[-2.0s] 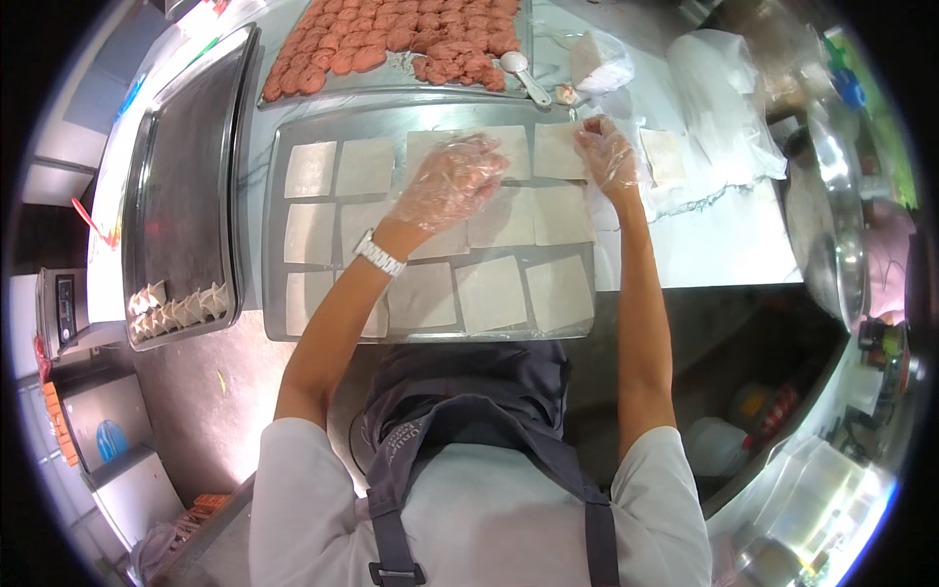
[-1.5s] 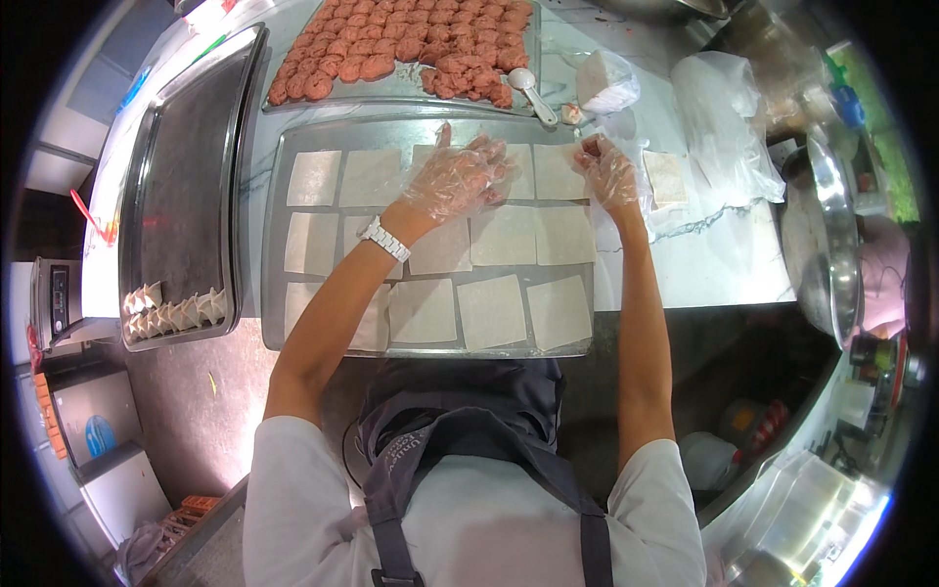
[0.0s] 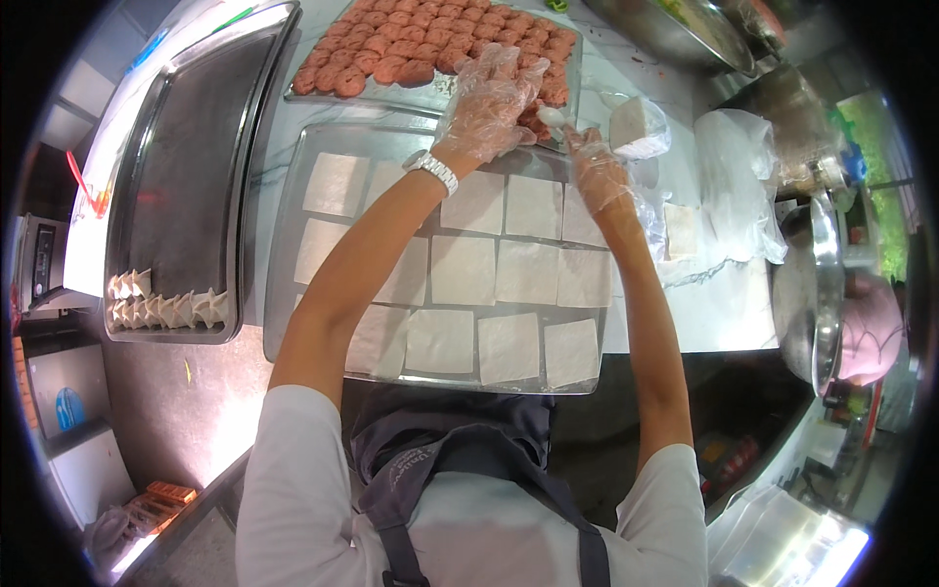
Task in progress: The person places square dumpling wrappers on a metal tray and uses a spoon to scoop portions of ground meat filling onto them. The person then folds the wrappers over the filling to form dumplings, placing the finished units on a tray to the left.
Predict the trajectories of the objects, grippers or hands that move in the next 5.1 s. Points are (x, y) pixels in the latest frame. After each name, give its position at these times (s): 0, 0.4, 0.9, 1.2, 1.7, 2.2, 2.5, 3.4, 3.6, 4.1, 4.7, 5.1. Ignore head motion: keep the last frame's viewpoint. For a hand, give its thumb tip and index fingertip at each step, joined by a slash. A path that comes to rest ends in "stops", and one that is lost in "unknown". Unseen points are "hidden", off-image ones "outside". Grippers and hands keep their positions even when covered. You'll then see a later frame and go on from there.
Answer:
white plastic measuring spoon: (562, 128) (557, 141) (551, 148) (570, 133) (569, 141) (572, 146) (578, 143) (559, 135) (565, 132) (577, 139) (567, 137) (402, 161)
portion of ground meat: hidden hidden hidden (543, 116) (550, 119) (558, 122) (562, 124) (540, 122) (540, 122) (540, 122) (540, 123) (375, 163)
left hand: (532, 128)/(547, 65) (537, 132)/(553, 71) (534, 124)/(545, 67) (552, 90)/(544, 48) (546, 149)/(563, 105) (546, 158)/(564, 107) (538, 129)/(538, 76) (539, 155)/(541, 106) (548, 151)/(551, 105) (561, 154)/(574, 105) (498, 112)/(502, 71) (300, 227)/(308, 181)
right hand: (582, 153)/(569, 125) (564, 173)/(553, 140) (557, 137)/(554, 144) (593, 133)/(579, 135) (599, 143)/(584, 147) (600, 153)/(583, 153) (601, 148)/(588, 146) (580, 136)/(570, 137) (587, 139)/(583, 142) (601, 143)/(594, 147) (594, 142)/(577, 149) (409, 161)/(409, 164)

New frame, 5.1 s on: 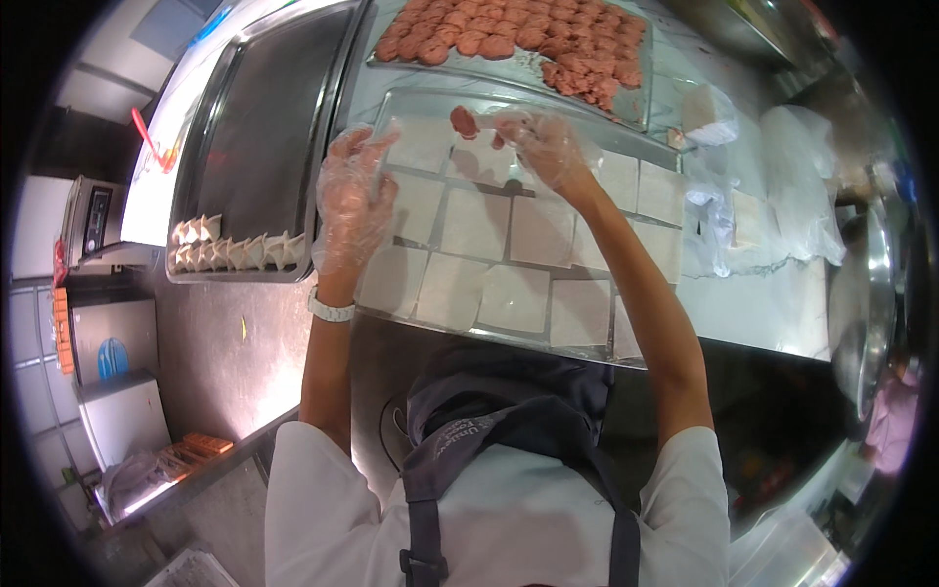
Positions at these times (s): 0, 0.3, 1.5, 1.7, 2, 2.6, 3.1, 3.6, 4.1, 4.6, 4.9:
white plastic measuring spoon: (489, 123) (437, 128) (528, 82) (620, 89) (662, 117) (623, 112) (617, 106) (616, 91) (617, 102) (621, 101) (630, 105)
portion of ground meat: (464, 122) (409, 127) (417, 138) stops
portion of ground meat: hidden hidden hidden hidden hidden hidden hidden hidden (597, 101) (602, 86) (618, 87)
left hand: (387, 175)/(398, 131) (415, 180)/(419, 129) (409, 146)/(412, 129) (416, 141)/(419, 122) (472, 122)/(469, 83) (599, 101)/(601, 34) (597, 84)/(600, 24) (579, 86)/(607, 35) (575, 85)/(587, 30) (610, 96)/(603, 34) (624, 91)/(615, 45)
right hand: (496, 123)/(494, 128) (435, 134)/(443, 127) (550, 86)/(548, 91) (644, 97)/(637, 99) (671, 116)/(681, 118) (628, 133)/(615, 106) (636, 100)/(634, 106) (619, 109)/(620, 93) (639, 100)/(638, 100) (650, 106)/(635, 102) (657, 110)/(646, 108)

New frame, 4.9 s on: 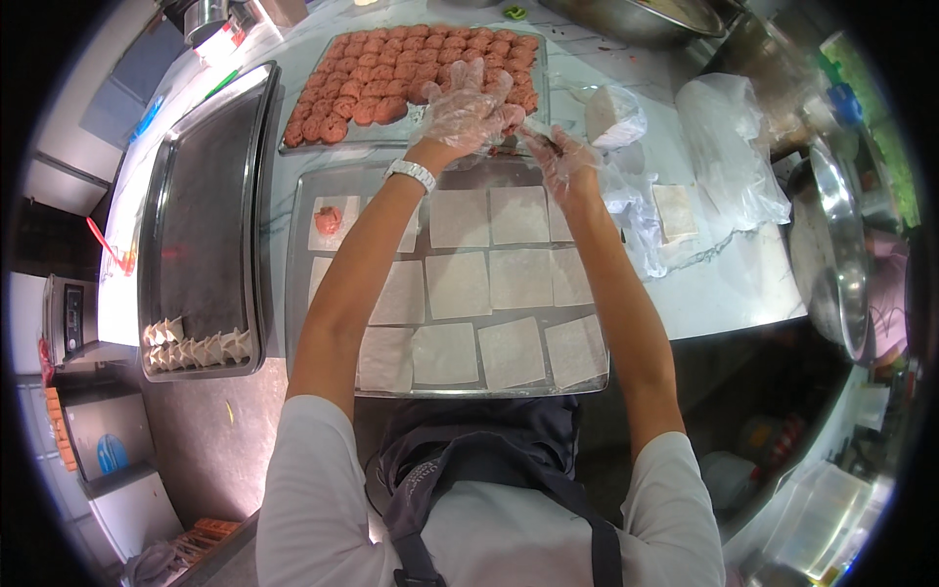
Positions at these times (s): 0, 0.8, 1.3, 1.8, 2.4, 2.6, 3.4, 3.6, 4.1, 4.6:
portion of ground meat: (512, 116) (517, 110) (520, 107) (521, 112) (514, 110) (512, 109) (505, 105) (504, 104) (495, 107) hidden
left hand: (516, 119)/(500, 74) (517, 134)/(527, 97) (509, 131)/(513, 89) (471, 115)/(466, 78) (501, 134)/(499, 104) (511, 132)/(511, 107) (506, 131)/(521, 94) (480, 116)/(474, 74) (440, 104)/(481, 116) (503, 135)/(501, 125)
right hand: (555, 127)/(544, 128) (565, 125)/(552, 124) (560, 122)/(550, 120) (566, 121)/(558, 122) (561, 124)/(554, 124) (559, 125)/(550, 124) (555, 122)/(544, 121) (555, 121)/(540, 119) (541, 128)/(543, 132) (537, 136)/(537, 139)

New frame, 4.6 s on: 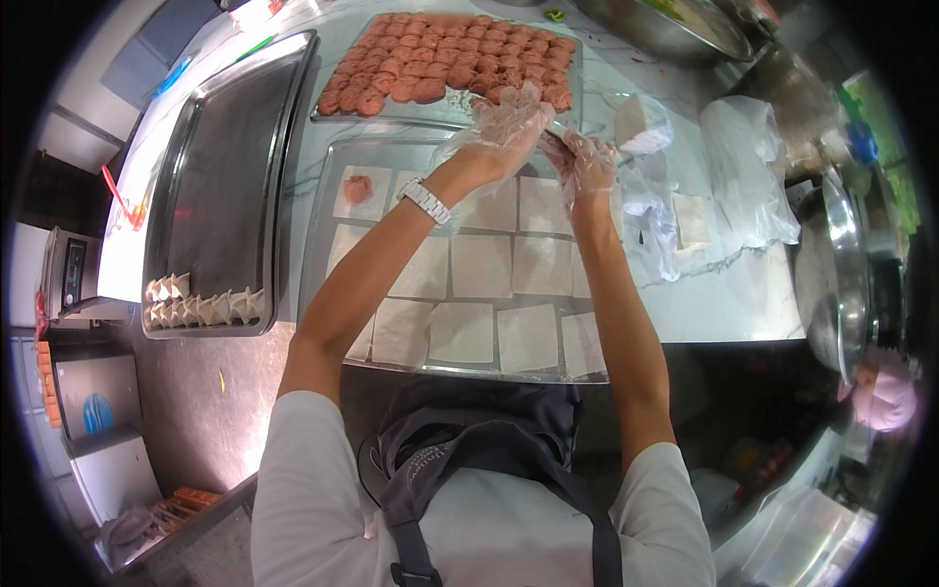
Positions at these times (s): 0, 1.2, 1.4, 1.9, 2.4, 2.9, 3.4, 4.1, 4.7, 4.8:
white plastic measuring spoon: (556, 129) (427, 198) (429, 193) (420, 191) (434, 183) (517, 124) (572, 107) (546, 132) (551, 125) (548, 124)
left hand: (540, 127)/(538, 117) (392, 241)/(411, 199) (396, 232)/(411, 193) (407, 225)/(417, 189) (404, 217)/(412, 193) (389, 193)/(395, 170) (489, 134)/(479, 89) (514, 127)/(522, 80) (524, 123)/(537, 82) (524, 122)/(537, 82)
right hand: (571, 132)/(569, 135) (434, 204)/(442, 197) (438, 199)/(450, 194) (435, 195)/(447, 190) (449, 188)/(461, 186) (544, 129)/(546, 129) (584, 116)/(587, 110) (555, 147)/(553, 141) stops

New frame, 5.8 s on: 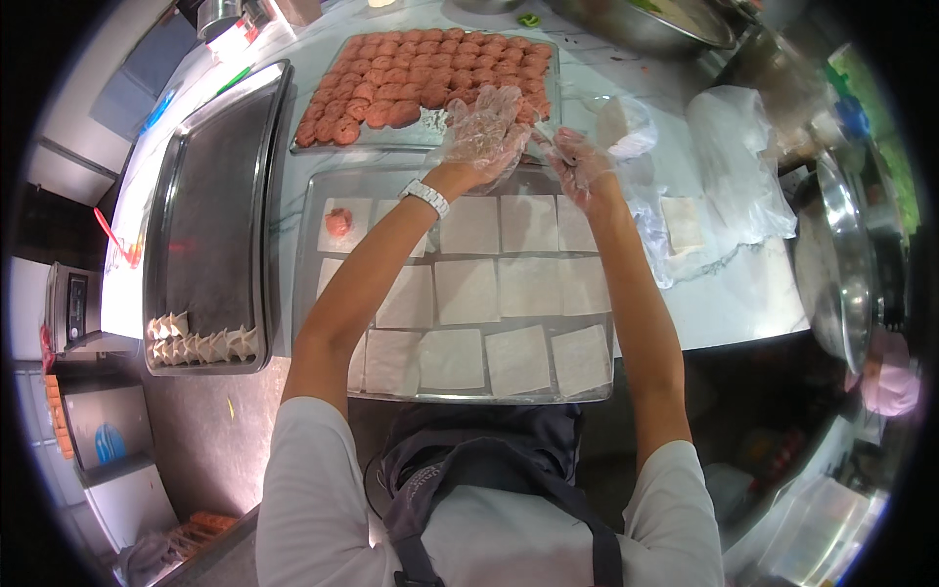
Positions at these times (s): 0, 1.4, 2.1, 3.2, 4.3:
left hand: (523, 134)/(515, 99) (526, 125)/(527, 79) (548, 147)/(552, 97) (531, 139)/(545, 105) (502, 101)/(517, 100)

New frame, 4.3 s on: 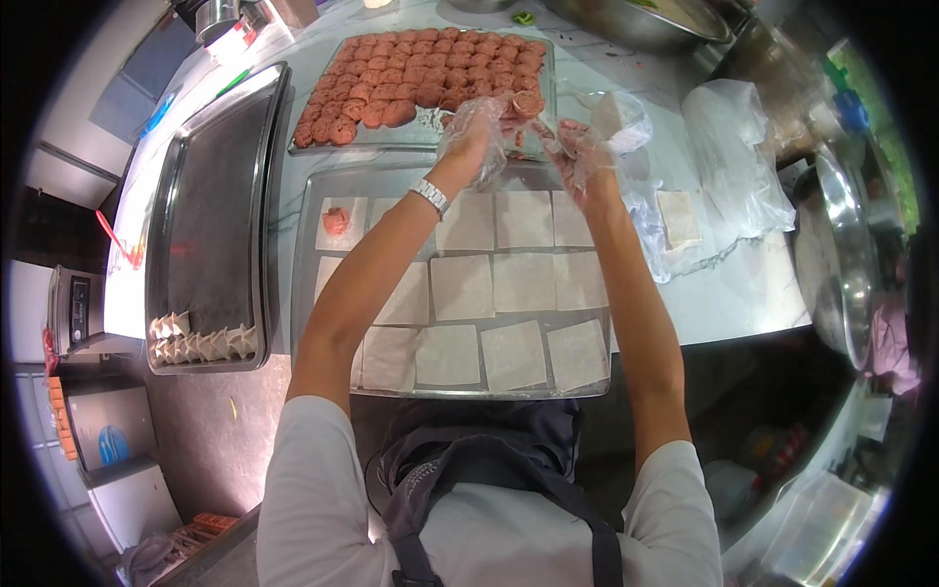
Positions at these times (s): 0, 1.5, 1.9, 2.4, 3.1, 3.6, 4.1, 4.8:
portion of ground meat: (527, 104) (527, 108) (525, 107) (519, 107) (518, 120) (517, 121) (517, 122) (541, 115)
left hand: (495, 99)/(511, 97) (507, 108)/(508, 106) (513, 114)/(515, 118) (512, 119)/(505, 110) (498, 99)/(517, 90) (503, 142)/(544, 114) (487, 119)/(505, 74) (491, 112)/(500, 100)
right hand: (562, 126)/(565, 122) (556, 128)/(556, 123) (552, 130)/(555, 125) (543, 134)/(543, 128) (551, 136)/(550, 132) (553, 131)/(554, 127) (556, 134)/(557, 131) (566, 136)/(564, 132)

